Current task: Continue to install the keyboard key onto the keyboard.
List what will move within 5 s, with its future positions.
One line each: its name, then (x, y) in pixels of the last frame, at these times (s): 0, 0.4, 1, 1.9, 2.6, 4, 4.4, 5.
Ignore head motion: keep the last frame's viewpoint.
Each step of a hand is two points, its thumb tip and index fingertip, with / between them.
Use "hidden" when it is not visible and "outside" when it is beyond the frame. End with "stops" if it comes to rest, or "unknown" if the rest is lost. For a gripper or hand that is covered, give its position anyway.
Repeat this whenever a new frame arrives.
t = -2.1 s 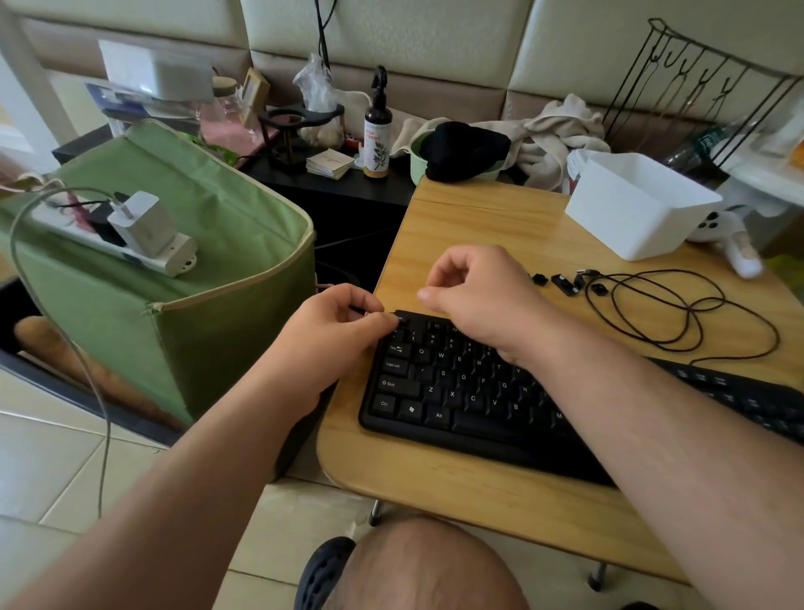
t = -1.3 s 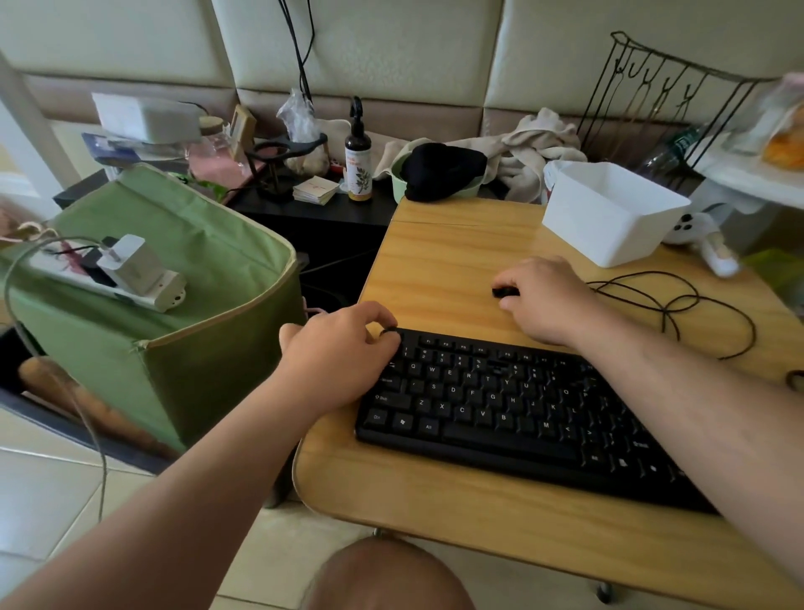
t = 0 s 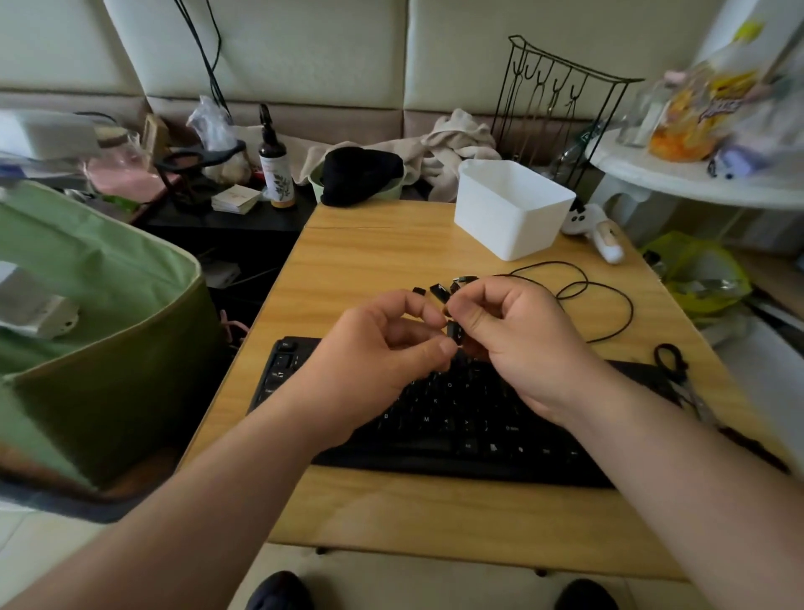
small black keycap: (454, 332) (449, 332) (416, 294) (384, 359) (386, 367) (385, 362) (384, 366) hidden
left hand: (447, 347)/(439, 329) (436, 324)/(437, 319) (405, 298)/(407, 300) (381, 346)/(370, 344) (389, 355)/(374, 357) (386, 356)/(380, 356) (385, 355)/(383, 352) (404, 304)/(426, 270)
right hand: (446, 300)/(443, 312) (452, 323)/(437, 304) (417, 305)/(404, 287) (387, 369)/(387, 367) (390, 370)/(392, 370) (383, 365)/(393, 368) (384, 365)/(392, 371) (439, 321)/(445, 323)

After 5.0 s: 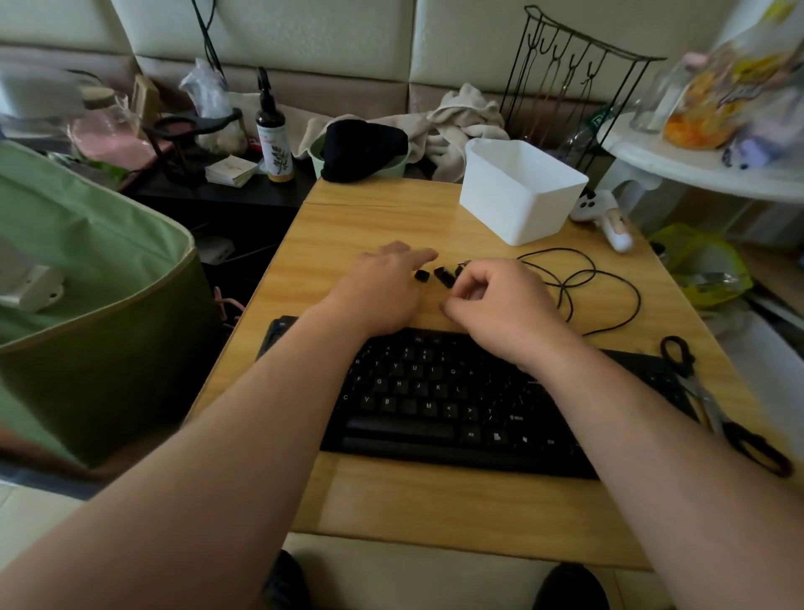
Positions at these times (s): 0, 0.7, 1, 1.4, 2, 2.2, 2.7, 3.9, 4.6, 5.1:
small black keycap: (422, 275) (476, 264) (476, 263) (468, 273) (466, 300) (459, 310) (469, 295) (458, 344) (463, 349) hidden
left hand: (407, 287)/(431, 252) (465, 263)/(485, 263) (458, 253)/(481, 263) (459, 258)/(466, 274) (451, 310)/(469, 288) (442, 308)/(462, 286) (458, 293)/(465, 292) (458, 345)/(453, 325) (467, 350)/(459, 325) (432, 293)/(444, 265)
right hand: (445, 305)/(451, 307) (471, 282)/(469, 238) (465, 280)/(467, 244) (460, 285)/(463, 268) (456, 320)/(463, 286) (461, 322)/(441, 293) (454, 310)/(468, 287) (456, 348)/(463, 357) (466, 352)/(466, 344) (454, 353)/(480, 343)

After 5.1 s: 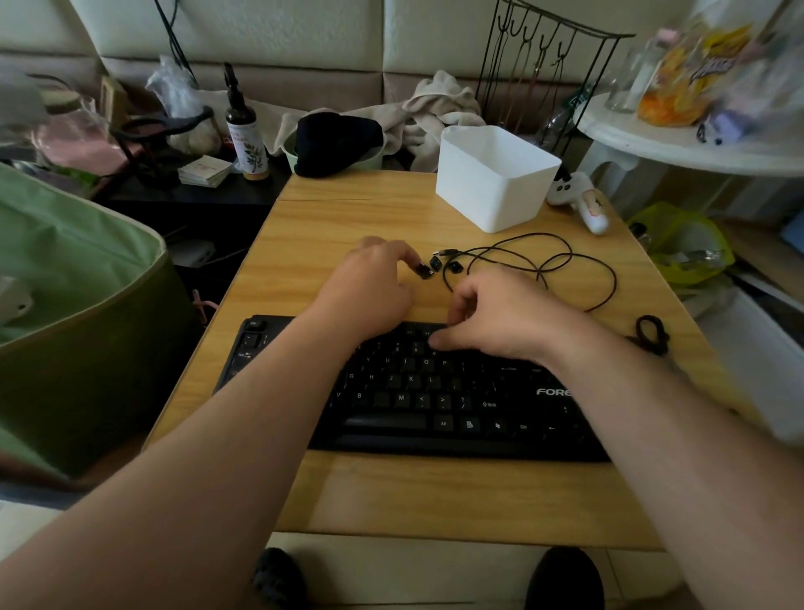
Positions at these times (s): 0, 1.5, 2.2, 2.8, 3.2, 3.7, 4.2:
wide black keycap: (422, 269) (462, 270) (510, 332) (503, 347) stops
left hand: (405, 285)/(417, 256) (439, 270)/(461, 265) (476, 317)/(478, 313) (496, 333)/(486, 333) stops
right hand: (426, 343)/(453, 332) (465, 280)/(465, 260) (512, 339)/(513, 325) (501, 358)/(508, 352) (501, 360)/(511, 358) (501, 351)/(505, 352) (501, 347)/(506, 353)

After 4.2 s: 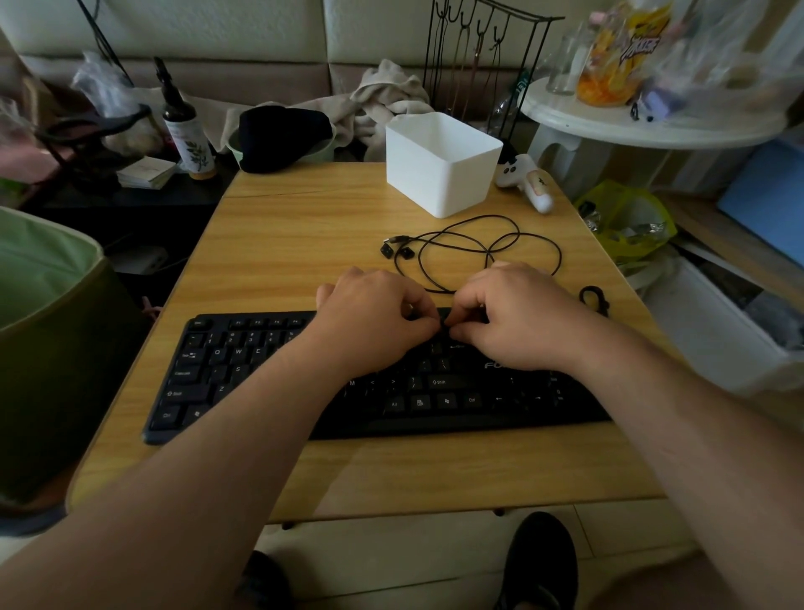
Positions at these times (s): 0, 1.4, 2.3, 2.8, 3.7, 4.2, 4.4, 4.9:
wide black keycap: (445, 325) (443, 325) (504, 259) (464, 279) (443, 268) (450, 321) (450, 326) (444, 331)
left hand: (440, 311)/(435, 311) (443, 323)/(431, 321) (400, 309)/(412, 277) (455, 302)/(450, 294) (442, 283)/(436, 282) (374, 272)/(386, 266) (392, 290)/(404, 287) (419, 328)/(447, 320)
right hand: (448, 326)/(452, 331) (447, 329)/(445, 324) (507, 278)/(496, 252) (480, 297)/(452, 284) (444, 288)/(441, 264) (451, 328)/(440, 317) (449, 332)/(439, 323) (454, 326)/(440, 330)

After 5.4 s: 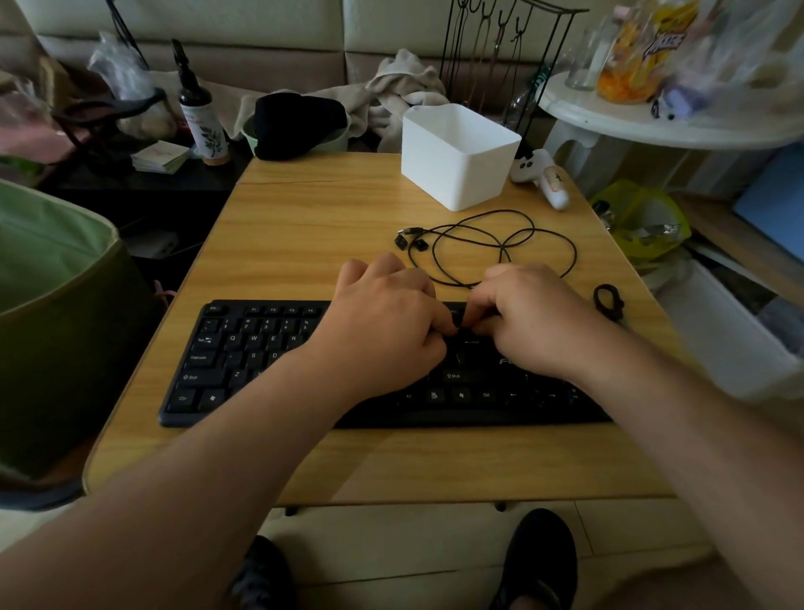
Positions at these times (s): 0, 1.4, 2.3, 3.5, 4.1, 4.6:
small black keycap: (420, 244) (421, 247) (448, 245) (548, 372) (538, 396) (537, 404)
left hand: (440, 328)/(458, 325) (417, 268)/(414, 277) (430, 251)/(438, 242) (530, 355)/(553, 335) (490, 352)/(515, 345) (527, 394)/(537, 388)
right hand: (491, 324)/(458, 330) (440, 248)/(412, 259) (439, 263)/(444, 230) (551, 383)/(540, 356) (532, 402)/(524, 379) (530, 403)/(545, 409)

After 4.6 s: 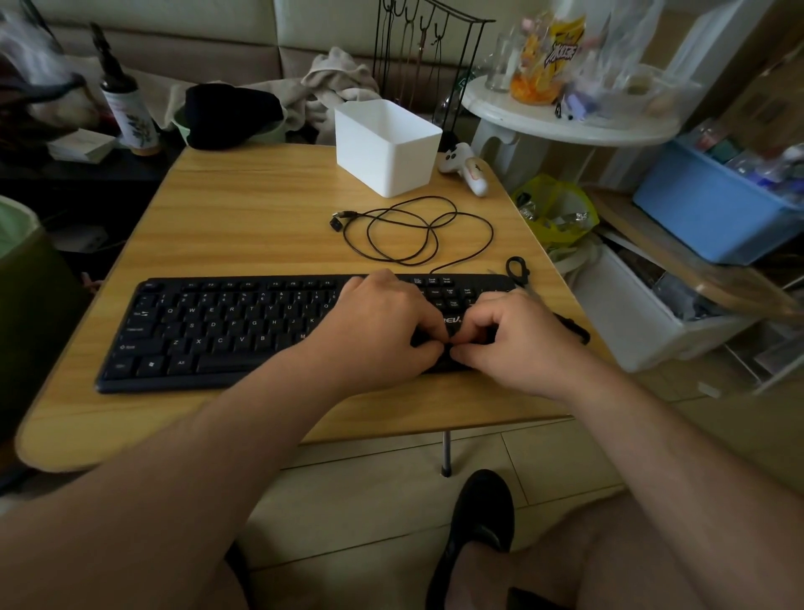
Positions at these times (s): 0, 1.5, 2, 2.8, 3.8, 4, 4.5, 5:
small black keycap: (448, 347) (438, 358) (446, 346) (450, 348) (445, 348) (443, 348) (437, 347) (454, 293)
left hand: (442, 341)/(451, 337) (432, 354)/(430, 355) (439, 345)/(449, 330) (448, 344)/(448, 334) (436, 354)/(433, 329) (436, 356)/(429, 331) (437, 355)/(434, 333) (435, 290)/(450, 293)
right hand: (447, 351)/(457, 353) (444, 357)/(435, 362) (450, 349)/(446, 342) (458, 348)/(452, 349) (458, 355)/(458, 358) (456, 355)/(457, 351) (454, 360)/(451, 362) (467, 308)/(470, 277)

